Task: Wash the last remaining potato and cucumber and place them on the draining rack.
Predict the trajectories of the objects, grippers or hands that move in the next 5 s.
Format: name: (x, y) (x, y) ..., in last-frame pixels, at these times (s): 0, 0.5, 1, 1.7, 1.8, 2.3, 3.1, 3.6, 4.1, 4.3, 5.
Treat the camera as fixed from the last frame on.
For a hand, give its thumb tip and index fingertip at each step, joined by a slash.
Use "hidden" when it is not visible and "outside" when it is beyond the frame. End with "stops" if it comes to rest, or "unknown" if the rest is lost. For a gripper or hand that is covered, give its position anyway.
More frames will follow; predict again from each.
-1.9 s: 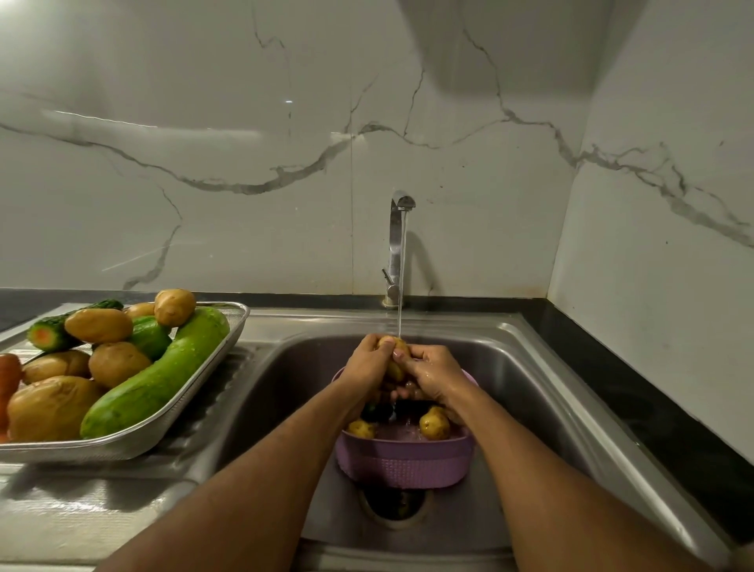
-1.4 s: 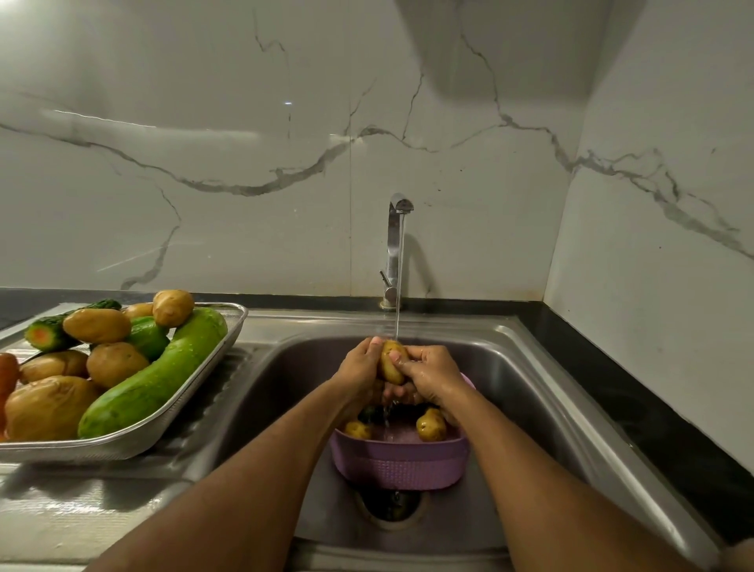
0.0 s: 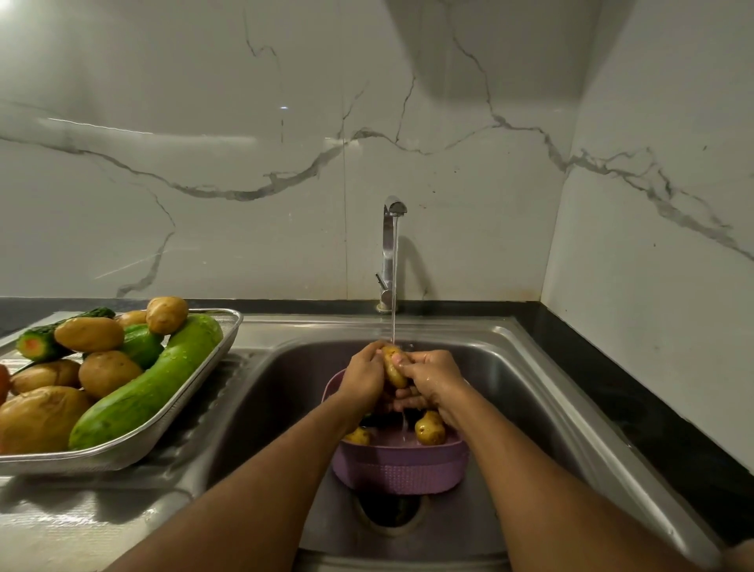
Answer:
large oval potato: (396, 366) (394, 355) (389, 353) (390, 359) (383, 353) (402, 315) (402, 307) (395, 381) (400, 343) (400, 355) (391, 387)
left hand: (379, 349)/(392, 344) (383, 343)/(392, 350) (372, 335)/(385, 330) (371, 339)/(384, 351) (361, 335)/(374, 353) (378, 310)/(392, 319) (388, 302)/(396, 320) (382, 343)/(394, 371) (386, 331)/(397, 352) (390, 337)/(400, 358) (397, 402)/(389, 374)
right hand: (397, 359)/(397, 356) (386, 359)/(383, 339) (382, 351)/(392, 380) (387, 376)/(381, 346) (381, 371)/(383, 337) (389, 316)/(398, 311) (411, 292)/(404, 307) (398, 338)/(401, 370) (409, 318)/(407, 340) (410, 326)/(403, 351) (402, 349)/(398, 386)

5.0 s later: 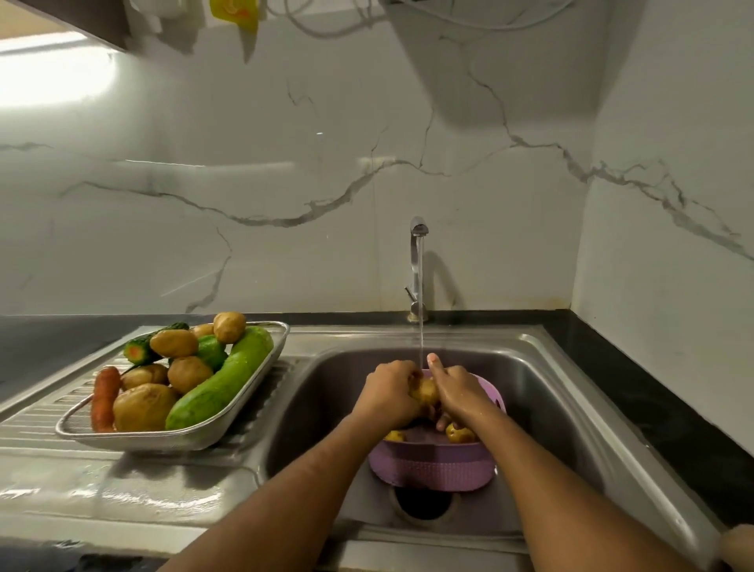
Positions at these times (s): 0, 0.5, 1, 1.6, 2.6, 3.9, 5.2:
large oval potato: (424, 390) (340, 384) (186, 372) (177, 377) stops
slender yellow potato: (395, 436) (395, 436) (395, 436) (395, 436) hidden (427, 360) (432, 374)
left hand: (430, 403)/(422, 378) (355, 403)/(332, 366) (193, 389)/(185, 345) (308, 360)/(305, 337) (411, 442)/(405, 426) (437, 370)/(434, 347) (427, 357)/(432, 357)
right hand: (433, 355)/(431, 389) (432, 360)/(429, 390) (431, 367)/(429, 397) (430, 368)/(429, 400) (428, 413)/(437, 427) (432, 342)/(440, 352) (436, 364)/(428, 352)

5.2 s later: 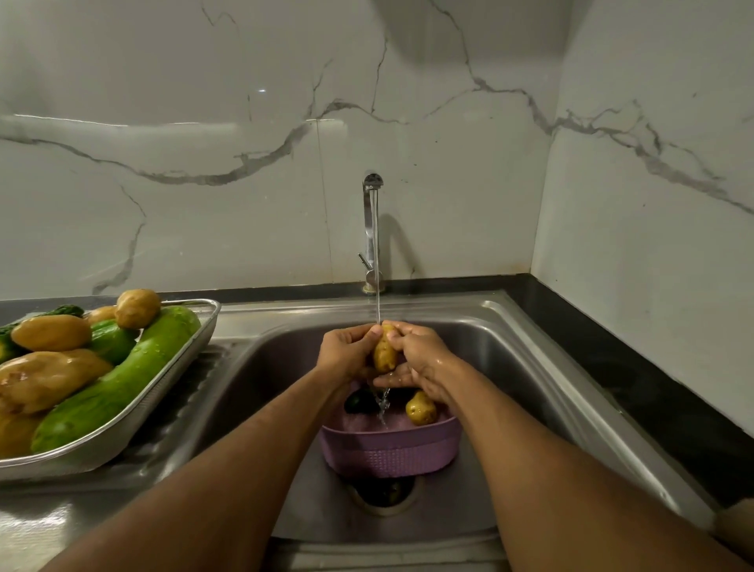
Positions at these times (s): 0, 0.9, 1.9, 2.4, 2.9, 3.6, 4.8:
left hand: (379, 331)/(386, 330) (374, 332)/(388, 328) (384, 339)/(386, 331) (373, 330)/(383, 332) (360, 346)/(375, 350) (361, 326)/(373, 351) (367, 316)/(381, 334)
right hand: (390, 337)/(380, 324) (392, 330)/(387, 318) (391, 331)/(387, 324) (405, 321)/(398, 331) (371, 347)/(373, 355) (381, 332)/(374, 338) (392, 321)/(388, 336)

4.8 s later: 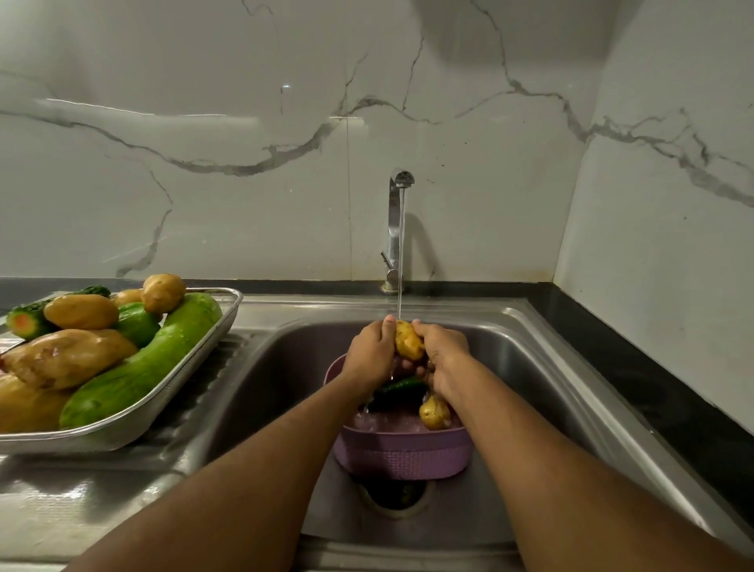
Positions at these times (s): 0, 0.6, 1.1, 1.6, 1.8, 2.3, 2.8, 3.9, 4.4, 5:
slender yellow potato: (409, 341) (402, 338) (394, 345) (413, 347) (406, 345) (409, 342) (412, 340) (394, 335) (407, 338) (403, 353)
left hand: (389, 315)/(401, 335) (383, 314)/(389, 326) (375, 321)/(380, 336) (416, 335)/(410, 339) (393, 319)/(394, 327) (394, 318)/(401, 330) (409, 316)/(417, 329) (380, 301)/(385, 331) (421, 336)/(409, 330) (388, 313)/(396, 329)
right hand: (413, 322)/(407, 337) (404, 324)/(401, 335) (402, 343)/(389, 336) (418, 324)/(419, 341) (408, 329)/(395, 338) (405, 315)/(399, 343) (426, 318)/(413, 343) (402, 301)/(394, 339) (428, 323)/(416, 341) (397, 327)/(386, 336)

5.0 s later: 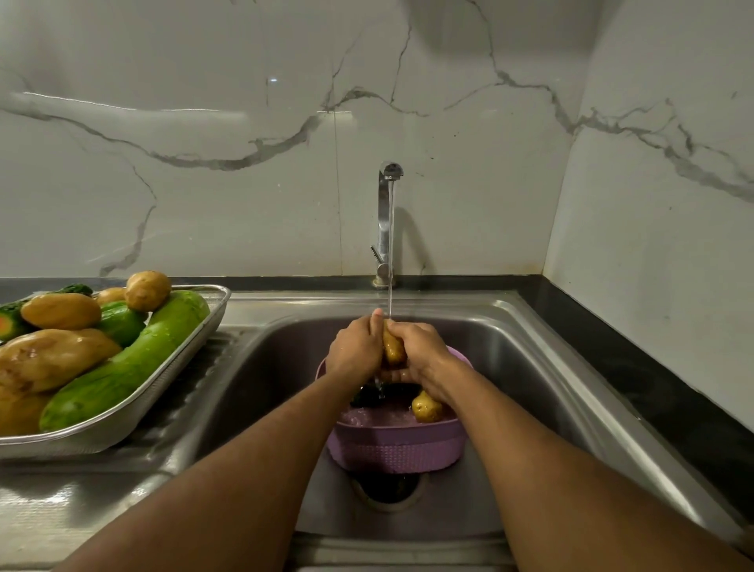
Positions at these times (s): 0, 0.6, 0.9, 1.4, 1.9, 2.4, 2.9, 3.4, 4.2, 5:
slender yellow potato: (394, 347) (401, 332) (404, 325) (391, 325) (379, 324) (366, 324) (375, 330) (373, 327) (371, 321) (378, 314)
left hand: (378, 307)/(387, 324) (389, 295)/(392, 311) (398, 309)/(417, 331) (376, 322)/(386, 338) (376, 299)/(392, 329) (378, 318)/(385, 343) (388, 313)/(390, 337) (384, 312)/(395, 342) (386, 313)/(377, 322) (388, 314)/(379, 308)
right hand: (387, 321)/(377, 330) (400, 288)/(385, 322) (400, 309)/(385, 325) (376, 304)/(368, 318) (389, 309)/(377, 318) (384, 302)/(371, 320) (400, 302)/(381, 325) (394, 299)/(379, 330) (388, 298)/(375, 329) (399, 304)/(385, 315)

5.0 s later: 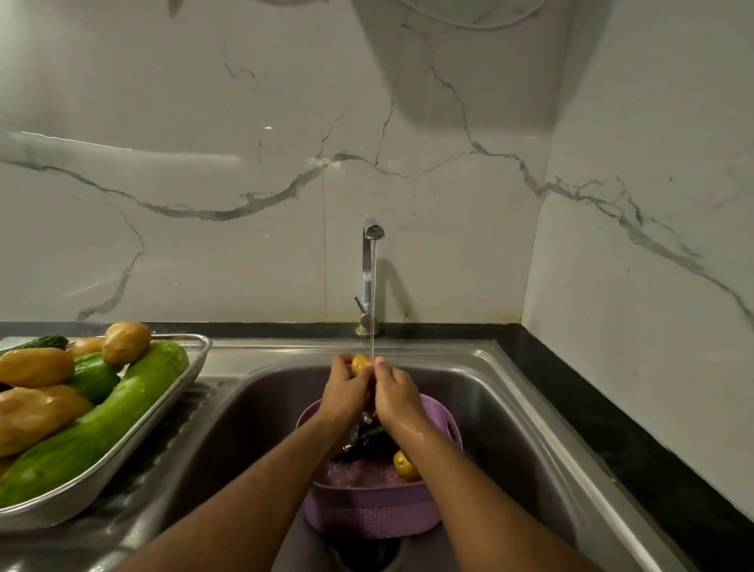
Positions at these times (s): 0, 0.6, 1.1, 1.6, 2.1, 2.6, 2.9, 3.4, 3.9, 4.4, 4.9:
slender yellow potato: (360, 364) (374, 372) (369, 436) (205, 359) (158, 371) (109, 383) stops
small yellow potato: (405, 465) (405, 465) (405, 465) (405, 465) hidden hidden hidden hidden (400, 478) (400, 431) (378, 413)
small round potato: hidden hidden hidden hidden hidden hidden hidden hidden (355, 407) (370, 402) (342, 406)
left hand: (370, 366)/(362, 359) (377, 357)/(370, 368) (375, 451)/(364, 415) (214, 378)/(207, 336) (154, 379)/(179, 343) (340, 418)/(344, 398) (360, 500)/(355, 492) (368, 488)/(360, 489) (370, 415)/(365, 410) (372, 371)/(379, 387) (329, 368)/(345, 396)
right hand: (381, 357)/(368, 366) (395, 348)/(385, 386) (395, 445)/(395, 459) (378, 453)/(383, 441) (391, 476)/(404, 440) (372, 482)/(408, 439) (389, 481)/(406, 454) (401, 470)/(412, 440) (374, 459)/(385, 465) (379, 428)/(378, 434) (365, 387)/(364, 396)

